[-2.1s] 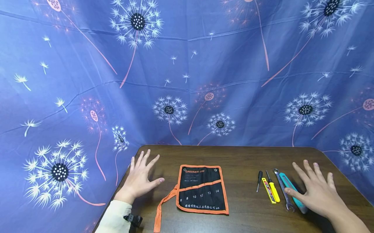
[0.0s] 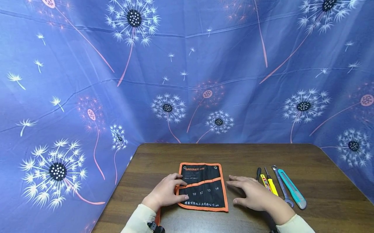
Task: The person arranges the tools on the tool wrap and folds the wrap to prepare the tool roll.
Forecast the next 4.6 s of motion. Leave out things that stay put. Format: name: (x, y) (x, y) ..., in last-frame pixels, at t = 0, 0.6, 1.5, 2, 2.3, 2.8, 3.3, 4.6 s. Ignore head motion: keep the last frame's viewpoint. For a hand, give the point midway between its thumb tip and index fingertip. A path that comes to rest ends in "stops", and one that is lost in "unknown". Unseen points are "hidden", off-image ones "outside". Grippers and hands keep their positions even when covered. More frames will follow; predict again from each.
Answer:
black and orange tool wrap: (202, 187) (206, 193) (210, 192) stops
left hand: (191, 193) (194, 195) (196, 194) (196, 193) (196, 193) (198, 196) (200, 198) (216, 210)
right hand: (234, 194) (232, 197) (236, 195) (237, 200) (236, 201) (235, 204) (235, 205) (274, 181)

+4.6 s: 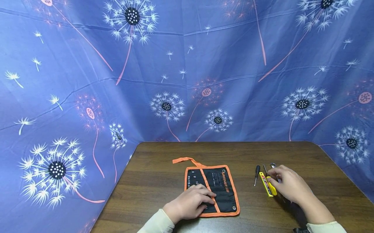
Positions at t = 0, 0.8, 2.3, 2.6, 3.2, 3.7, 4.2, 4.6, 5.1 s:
teal utility knife: hidden (290, 185) (263, 183) (255, 191) (240, 201) (236, 204) (229, 206) (223, 208) (220, 209)
right hand: (272, 178) (296, 187) (278, 189) (266, 195) (251, 203) (246, 206) (238, 208) (231, 212) (225, 213)

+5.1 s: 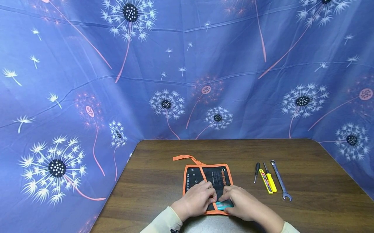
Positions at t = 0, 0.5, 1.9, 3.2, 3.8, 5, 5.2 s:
right hand: (224, 210) (229, 212) (227, 214) (227, 214) (238, 200) (283, 178) (286, 179)

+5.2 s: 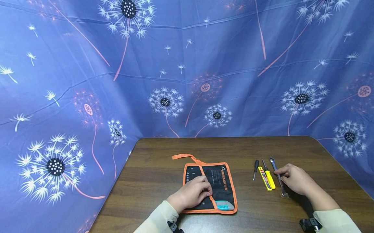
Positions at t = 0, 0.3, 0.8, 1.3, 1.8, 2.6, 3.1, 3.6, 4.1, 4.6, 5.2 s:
silver combination wrench: (279, 177) (280, 176) (285, 179) (288, 179) (289, 180) (284, 171) (275, 171) (263, 172) (251, 178) (243, 185) (233, 193)
right hand: (284, 177) (284, 180) (293, 182) (294, 185) (294, 185) (293, 175) (284, 175) (271, 178) (259, 182) (251, 189) (242, 196)

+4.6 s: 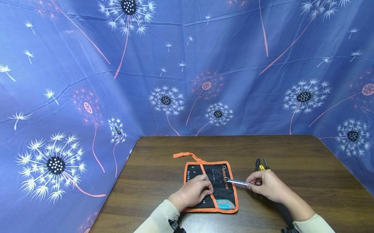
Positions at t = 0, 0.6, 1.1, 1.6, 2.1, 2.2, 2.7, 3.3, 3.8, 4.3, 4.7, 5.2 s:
silver combination wrench: (244, 184) (234, 192) (230, 194) (223, 195) (222, 198) (223, 198) (229, 197) (225, 198) stops
right hand: (252, 188) (243, 195) (239, 196) (232, 197) (228, 199) (230, 200) (244, 202) (242, 201) (237, 200) (236, 200) (238, 199) (253, 183)

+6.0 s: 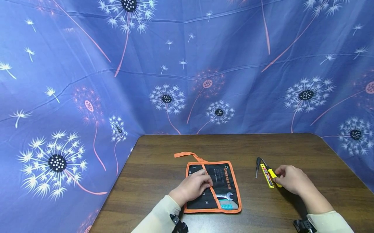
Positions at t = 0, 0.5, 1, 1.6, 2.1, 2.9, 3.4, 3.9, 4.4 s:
yellow-handled screwdriver: (272, 174) (274, 172) (276, 171) (273, 169) (261, 171) (241, 181) (235, 184) (228, 184) (223, 185)
small black screwdriver: (258, 166) (251, 165) (246, 166) (242, 167) (238, 167) stops
right hand: (280, 177) (284, 181) (288, 182) (285, 178) (273, 178) (252, 185) (246, 188) (238, 187) (232, 187)

